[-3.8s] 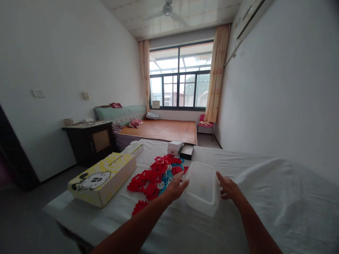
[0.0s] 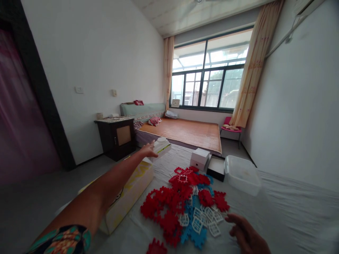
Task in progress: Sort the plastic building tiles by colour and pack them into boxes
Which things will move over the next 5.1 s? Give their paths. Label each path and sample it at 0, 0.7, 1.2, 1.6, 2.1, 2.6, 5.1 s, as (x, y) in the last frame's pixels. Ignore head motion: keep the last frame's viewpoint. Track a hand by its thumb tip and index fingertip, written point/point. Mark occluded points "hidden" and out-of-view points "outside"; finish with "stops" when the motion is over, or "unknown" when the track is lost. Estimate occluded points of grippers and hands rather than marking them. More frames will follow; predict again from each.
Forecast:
small white cardboard box: (162, 149) (220, 251) (198, 207) (184, 173) (182, 178) (197, 178) (266, 186)
small white box lid: (160, 144) (220, 230) (252, 204) (248, 202) (249, 207) (263, 207) (267, 183)
bunch of lime green tiles: hidden hidden (192, 186) (184, 169) (187, 196) stops
left hand: (158, 157)/(154, 141) outside/(211, 204) (184, 215)/(187, 177) (176, 183)/(188, 170) (179, 184)/(199, 181) (184, 196)/(190, 164) (138, 253)/(148, 230)

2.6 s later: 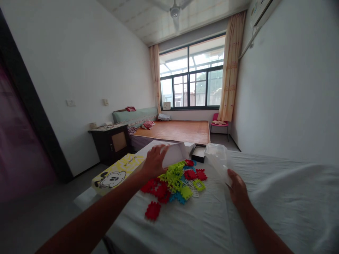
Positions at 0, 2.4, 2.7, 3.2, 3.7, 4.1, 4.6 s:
small white cardboard box: (174, 154) (226, 158) (223, 157) (221, 157) (223, 160) stops
small white box lid: (218, 168) (226, 156) (223, 154) stops
yellow Mickey Mouse box lid: (119, 173) (119, 173) (119, 173) (119, 173) (121, 174) (122, 175) (122, 179)
left hand: (168, 169)/(171, 148) (141, 207)/(146, 193) (137, 208)/(141, 194) (118, 199)/(122, 188) (99, 188)/(94, 183) (103, 188)/(101, 182) (104, 191)/(107, 185)
right hand: (229, 171)/(227, 170) (223, 164)/(242, 161) (219, 162)/(239, 160) (220, 163)/(235, 158) unknown

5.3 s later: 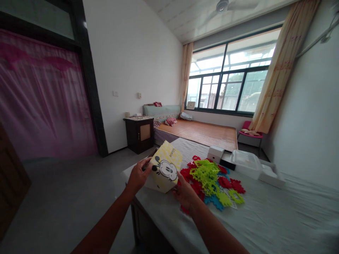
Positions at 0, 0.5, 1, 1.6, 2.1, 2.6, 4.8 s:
yellow Mickey Mouse box lid: (165, 165) (184, 159) (245, 174) (272, 184) (273, 183) (271, 183) (305, 247)
white shoebox base: (153, 176) (153, 176) (166, 167) (183, 155) (195, 152) (197, 144) outside
bunch of grey tiles: hidden (159, 170) (174, 164) (186, 159) (195, 161) (196, 167) (191, 180)
left hand: (153, 163)/(153, 158) (156, 161)/(158, 154) unknown
right hand: (178, 172)/(173, 175) (199, 168)/(191, 165) (262, 190)/(255, 182) (296, 207)/(284, 196) (298, 206)/(283, 194) (296, 205)/(281, 194) outside

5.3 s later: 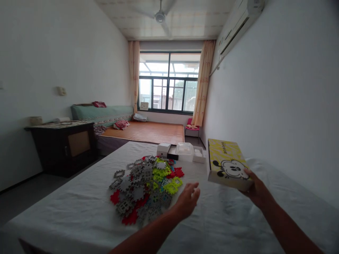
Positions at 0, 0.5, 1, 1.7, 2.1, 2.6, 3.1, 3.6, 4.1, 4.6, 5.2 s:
yellow Mickey Mouse box lid: (228, 163) (218, 152) stops
white shoebox base: (228, 178) (217, 161) (216, 163) stops
bunch of lime green tiles: (163, 176) (163, 176) (163, 176) (161, 180) (146, 169) (143, 169) (139, 170) (134, 169) (140, 166) (145, 168) (142, 166)
bunch of grey tiles: (138, 189) (138, 189) (138, 189) (140, 188) (131, 198) (130, 205) (127, 209) (128, 206) (129, 209) (143, 199) (143, 189)
pile of red, blue and white tiles: (146, 195) (146, 195) (146, 195) (149, 196) (146, 192) (149, 188) (141, 189) (137, 186) (137, 188) (139, 186) (139, 180)
left hand: (198, 190)/(199, 184) (201, 214)/(205, 208) (201, 214)/(207, 208) (129, 173)/(127, 171) (131, 173)/(132, 167) (126, 170)/(129, 167) (130, 171)/(132, 166) (118, 170)/(123, 167) (106, 228)/(113, 187) (143, 185)/(146, 170) (125, 169)/(121, 166)
right hand: (242, 172)/(239, 168) (226, 151)/(222, 152) (221, 157)/(222, 154) (169, 200)/(168, 177) (143, 181)/(148, 164) (170, 183)/(172, 165) (145, 181)/(149, 167) (142, 166)/(142, 160) (171, 210)/(168, 184) (157, 171)/(156, 169) (135, 154)/(139, 152)

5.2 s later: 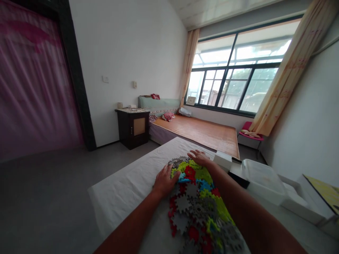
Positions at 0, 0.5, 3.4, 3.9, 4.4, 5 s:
bunch of lime green tiles: (195, 174) (209, 186) (315, 253) (315, 253) outside outside
bunch of grey tiles: (195, 208) (209, 229) (280, 235) (280, 235) (282, 246) outside
pile of red, blue and white tiles: (191, 192) (204, 202) (240, 225) (239, 221) (243, 226) outside
left hand: (178, 173)/(173, 165) (194, 207)/(194, 177) (205, 179)/(204, 175) (211, 164)/(209, 160) (212, 177)/(211, 174) (299, 224)/(295, 226)
right hand: (188, 155)/(190, 152) (201, 171)/(200, 170) unknown

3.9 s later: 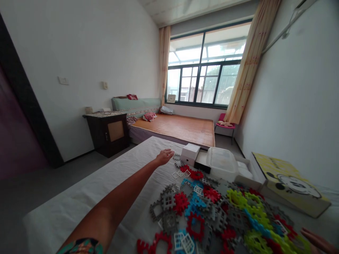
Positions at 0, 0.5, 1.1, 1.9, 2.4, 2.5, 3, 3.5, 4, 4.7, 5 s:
bunch of lime green tiles: (254, 215) (258, 221) (258, 222) (254, 222) (264, 247) (264, 247) (250, 224) (242, 218) (242, 218) (226, 225) (230, 235)
bunch of grey tiles: (215, 212) (221, 222) outside (236, 251) outside outside (219, 241) (207, 221) (207, 221) (206, 232) (208, 243)
pile of red, blue and white tiles: (199, 208) (202, 211) (220, 243) outside outside outside outside outside (216, 250) (209, 247) outside
left hand: (177, 159)/(177, 156) (179, 172)/(180, 169) (233, 199)/(235, 201) (189, 206)/(190, 197) outside/(207, 248) outside outside outside outside (194, 192)/(195, 185) (196, 193)/(199, 188)

